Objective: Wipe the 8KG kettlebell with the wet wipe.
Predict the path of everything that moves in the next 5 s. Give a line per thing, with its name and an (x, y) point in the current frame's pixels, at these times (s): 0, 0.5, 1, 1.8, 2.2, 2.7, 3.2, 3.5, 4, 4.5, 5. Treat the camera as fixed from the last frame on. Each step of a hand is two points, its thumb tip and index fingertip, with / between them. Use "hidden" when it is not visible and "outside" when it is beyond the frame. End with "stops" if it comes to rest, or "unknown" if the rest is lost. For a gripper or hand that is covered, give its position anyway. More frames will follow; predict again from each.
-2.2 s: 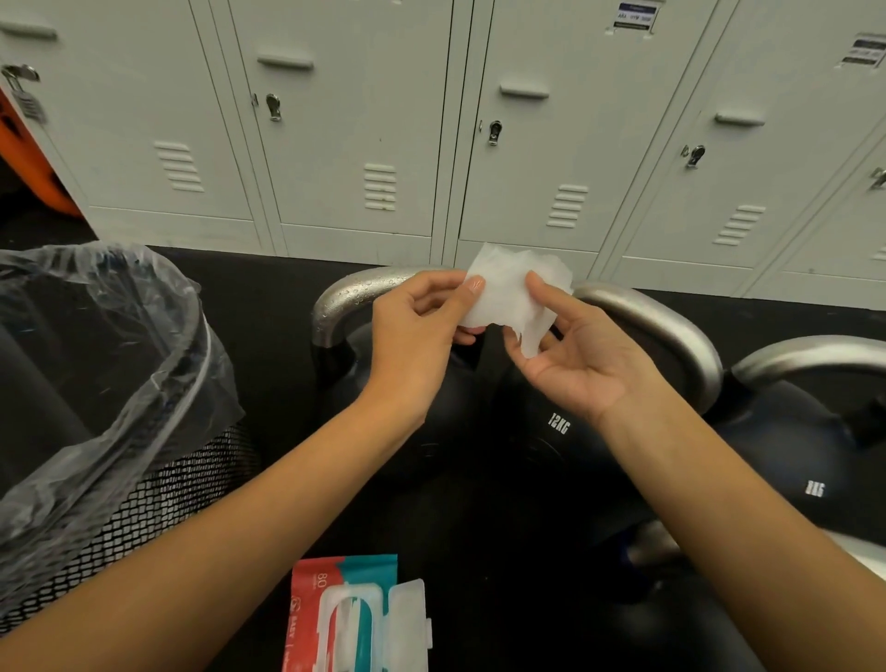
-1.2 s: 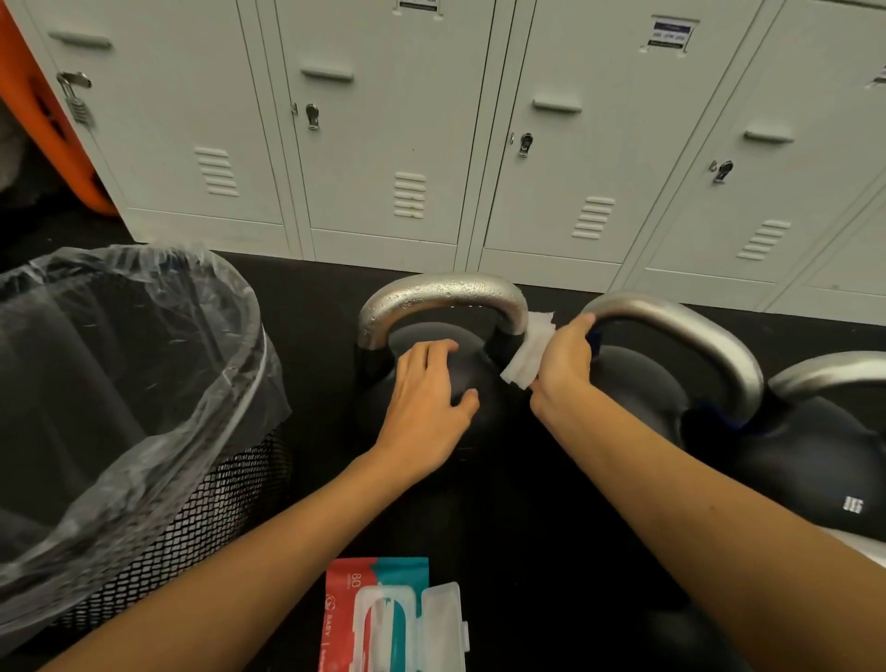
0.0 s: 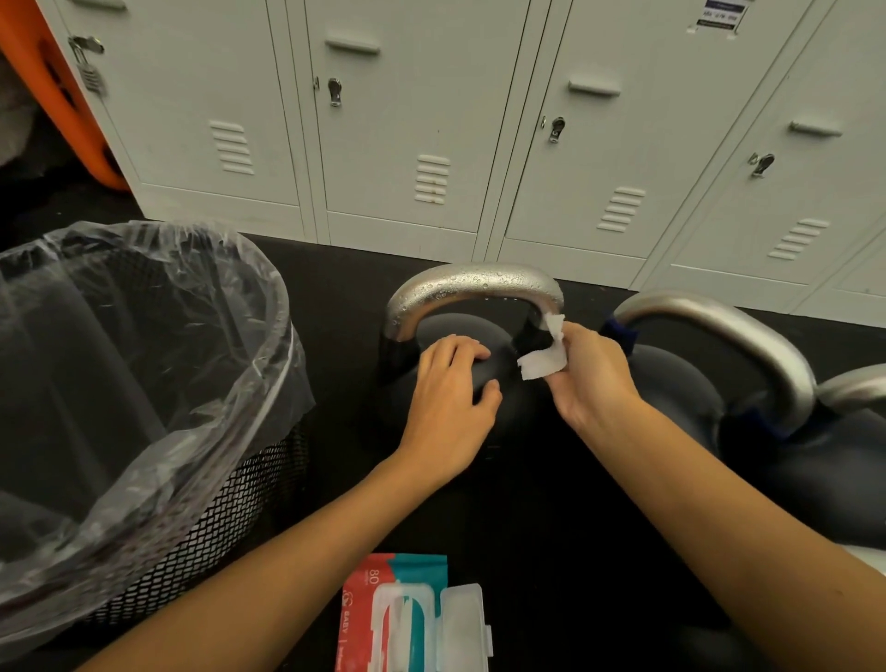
white wet wipe: (545, 351) (544, 340) (541, 342) (541, 331) (539, 333) (541, 337) (542, 338) (539, 341) (537, 336) (542, 336) (558, 309)
left hand: (495, 376)/(491, 346) (554, 359)/(547, 350) (527, 330)/(508, 313) (572, 364)/(522, 302) (554, 375)/(520, 301) (551, 365)/(520, 301) (564, 382)/(526, 313) (567, 396)/(534, 323) (557, 389)/(545, 333) (500, 384)/(493, 332) (493, 388)/(480, 331)
right hand: (551, 336)/(548, 326) (535, 326)/(542, 321) (543, 321)/(561, 327) (581, 286)/(571, 294) (593, 249)/(545, 290) (568, 275)/(537, 290) (566, 280)/(538, 294) (580, 372)/(562, 350) (555, 343)/(557, 325) (518, 337)/(531, 322) (601, 249)/(525, 288)

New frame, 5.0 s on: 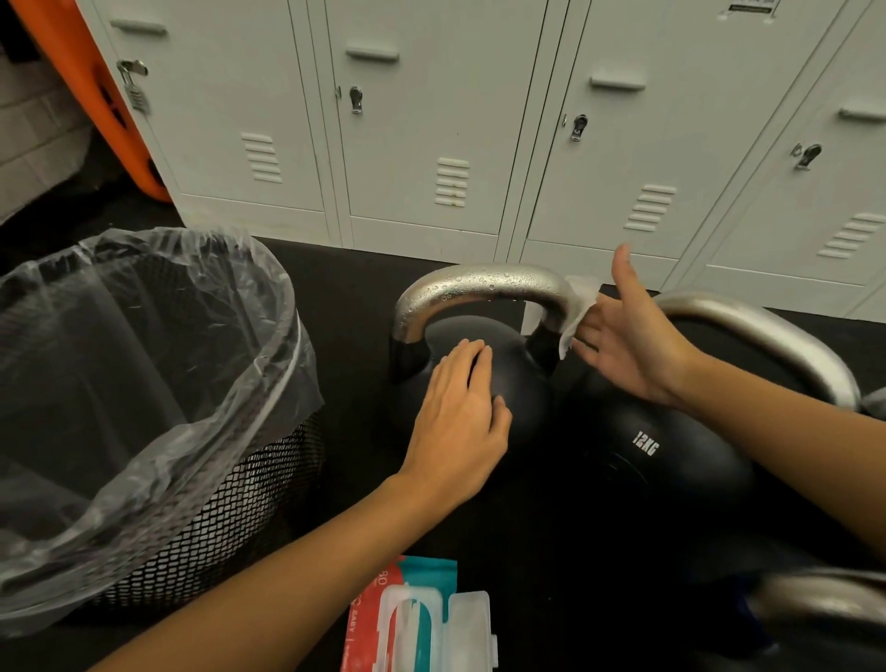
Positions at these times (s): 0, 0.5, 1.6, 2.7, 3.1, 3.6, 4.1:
white wet wipe: (572, 310) (567, 332) (539, 314) (545, 314) (571, 335) (560, 298) (555, 292)
left hand: (502, 391)/(489, 333) (499, 394)/(490, 335) (498, 397)/(489, 341) (497, 400)/(487, 347) stops
right hand: (615, 248)/(538, 289) (584, 299)/(531, 318) (524, 243)/(517, 280) (542, 265)/(521, 305) (573, 292)/(549, 310) (573, 293)/(570, 269) (561, 296)/(587, 267)

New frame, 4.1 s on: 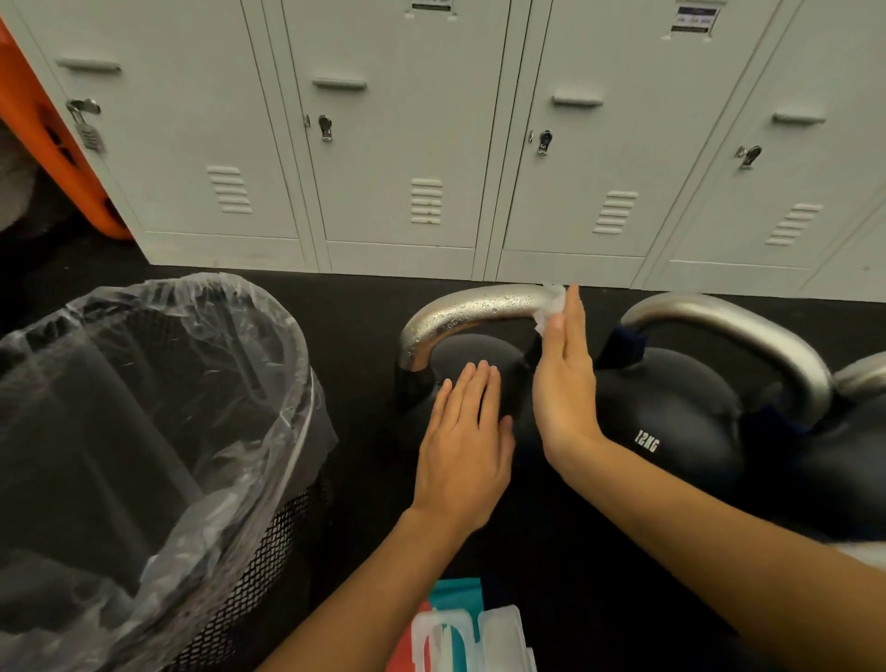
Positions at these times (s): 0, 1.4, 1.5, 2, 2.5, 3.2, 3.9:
white wet wipe: (551, 308) (532, 329) (517, 323) (519, 312) (521, 315) (516, 314) (507, 320)
left hand: (505, 418)/(490, 372) (508, 426)/(500, 368) (494, 424)/(500, 388) (432, 382)/(376, 336) (482, 397)/(383, 336) stops
right hand: (558, 312)/(577, 280) (530, 274)/(526, 307) (518, 271)/(523, 307) (528, 272)/(529, 308) (527, 271)/(521, 305) (517, 274)/(516, 307) (500, 271)/(510, 306)

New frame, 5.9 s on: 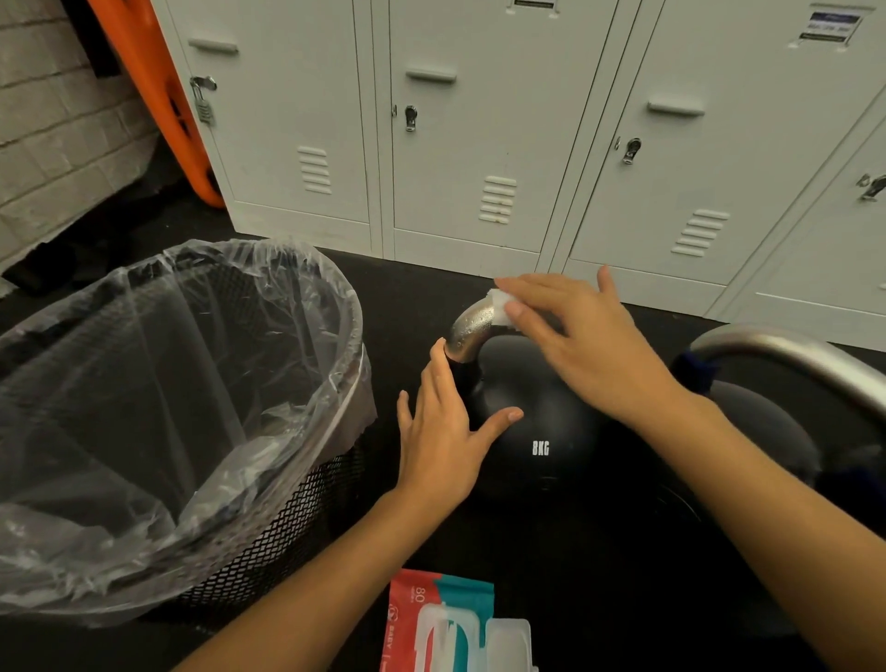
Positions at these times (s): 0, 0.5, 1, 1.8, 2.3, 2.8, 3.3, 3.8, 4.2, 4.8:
white wet wipe: (504, 308) (599, 315) (508, 314) (513, 345) (468, 328) (539, 309) (509, 305) (463, 347) (478, 321) (468, 336)
left hand: (522, 402)/(434, 329) (521, 402)/(437, 327) (520, 402)/(437, 329) (522, 404)/(435, 331) (527, 407)/(432, 327) (506, 250)/(499, 205) (495, 280)/(513, 287) (452, 304)/(482, 334) (500, 328)/(474, 292) (489, 342)/(463, 298)
right hand: (512, 298)/(492, 274) (586, 319)/(579, 279) (512, 328)/(485, 281) (474, 286)/(501, 317) (464, 317)/(438, 323) (534, 229)/(504, 229) (569, 266)/(549, 299) stops

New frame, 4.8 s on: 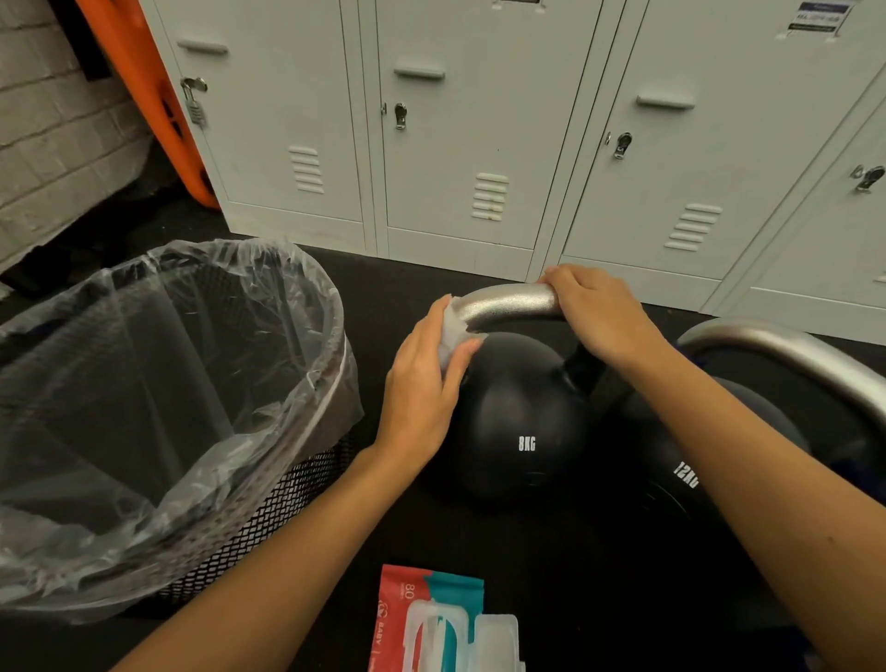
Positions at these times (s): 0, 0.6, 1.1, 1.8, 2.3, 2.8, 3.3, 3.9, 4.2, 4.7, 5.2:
white wet wipe: (453, 333) (447, 342) (463, 321) (519, 310) (569, 303) (476, 325) (597, 323) (571, 301) (567, 297) (462, 317) (524, 329)
left hand: (474, 339)/(448, 295) (474, 343)/(458, 316) (479, 317)/(465, 302) (529, 340)/(461, 277) (485, 374)/(437, 317) (478, 379)/(445, 323) (479, 386)/(445, 321) (479, 391)/(448, 324) stops
right hand: (553, 266)/(536, 297) (554, 265)/(541, 298) (593, 245)/(568, 250) (518, 269)/(497, 267) (574, 273)/(562, 307) (479, 295)/(478, 293) (600, 283)/(578, 322) (570, 265)/(577, 317) (568, 260)/(577, 312) (433, 316)/(465, 307) (533, 263)/(550, 311)

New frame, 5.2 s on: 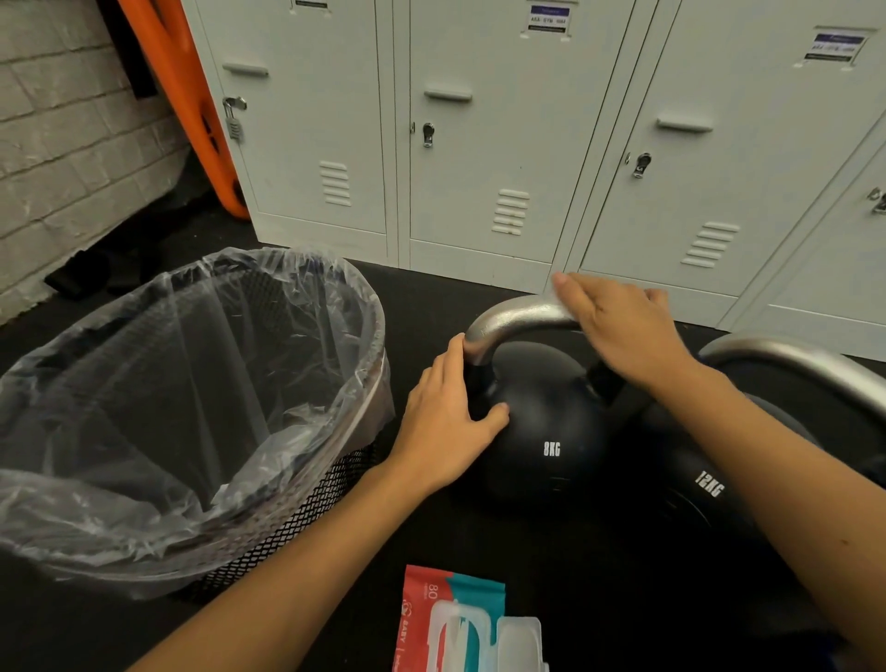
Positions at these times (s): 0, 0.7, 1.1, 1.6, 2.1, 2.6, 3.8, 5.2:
white wet wipe: (550, 338) (623, 354) (634, 364) (527, 374) (494, 380) (492, 393) (467, 466) (504, 367)
left hand: (510, 401)/(475, 331) (512, 403)/(473, 335) (510, 404)/(471, 332) (483, 402)/(459, 331) (470, 409)/(455, 341) (470, 408)/(455, 341) (444, 390)/(460, 353) (450, 392)/(463, 354)
right hand: (561, 275)/(577, 321) (630, 317)/(603, 330) (648, 328)/(630, 332) (538, 342)/(514, 339) (500, 417)/(493, 346) (499, 402)/(493, 351) (476, 464)/(448, 454) (512, 344)/(487, 334)

